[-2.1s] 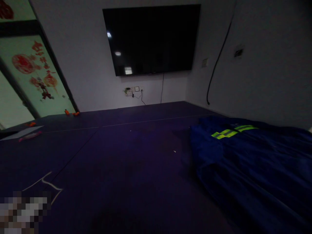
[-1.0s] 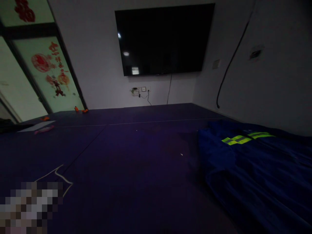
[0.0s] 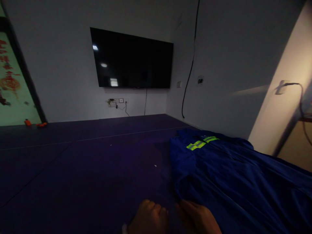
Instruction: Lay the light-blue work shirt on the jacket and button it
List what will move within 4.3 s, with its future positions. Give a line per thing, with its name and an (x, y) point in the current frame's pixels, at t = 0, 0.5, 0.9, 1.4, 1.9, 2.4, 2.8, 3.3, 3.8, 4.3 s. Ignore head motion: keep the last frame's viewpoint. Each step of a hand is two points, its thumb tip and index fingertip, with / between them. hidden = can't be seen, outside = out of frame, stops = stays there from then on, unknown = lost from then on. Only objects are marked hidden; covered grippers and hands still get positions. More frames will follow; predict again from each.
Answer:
dark-blue work jacket with reflective stripe: (232, 182) (232, 182) (232, 182) (232, 182) (230, 177) hidden (189, 196) (139, 197) (134, 186) (119, 162)
left hand: (164, 212)/(162, 218) (135, 195)/(137, 202) (138, 192)/(137, 202) (141, 192)/(138, 203) (141, 194)/(138, 205) (169, 191)/(151, 163) (127, 144)/(125, 141) (83, 160)/(76, 162) (118, 152)/(117, 146) (94, 137)/(91, 137)

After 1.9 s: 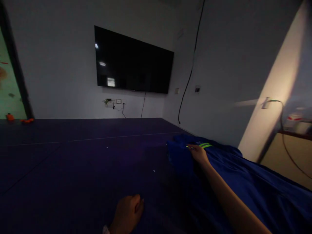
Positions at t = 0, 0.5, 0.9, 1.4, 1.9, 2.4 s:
dark-blue work jacket with reflective stripe: (234, 185) hidden (202, 203) (145, 205) (138, 193) (124, 169)
left hand: (142, 201)/(138, 213) (173, 198)/(154, 168) (131, 148)/(128, 144) (78, 163)/(70, 165) (116, 155)/(115, 149) (92, 138)/(89, 138)
right hand: (189, 149)/(187, 146) (173, 125)/(168, 121) (127, 140)/(119, 133) (179, 161)/(177, 157) (172, 153)/(171, 153) (149, 125)/(148, 124)

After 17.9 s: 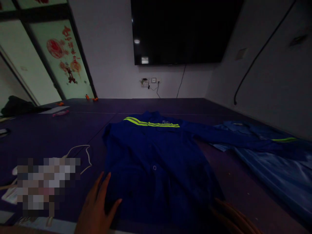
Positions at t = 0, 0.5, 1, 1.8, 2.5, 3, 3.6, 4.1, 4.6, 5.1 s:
dark-blue work jacket with reflective stripe: (154, 159) (154, 159) (154, 159) (165, 152) (164, 156) stops

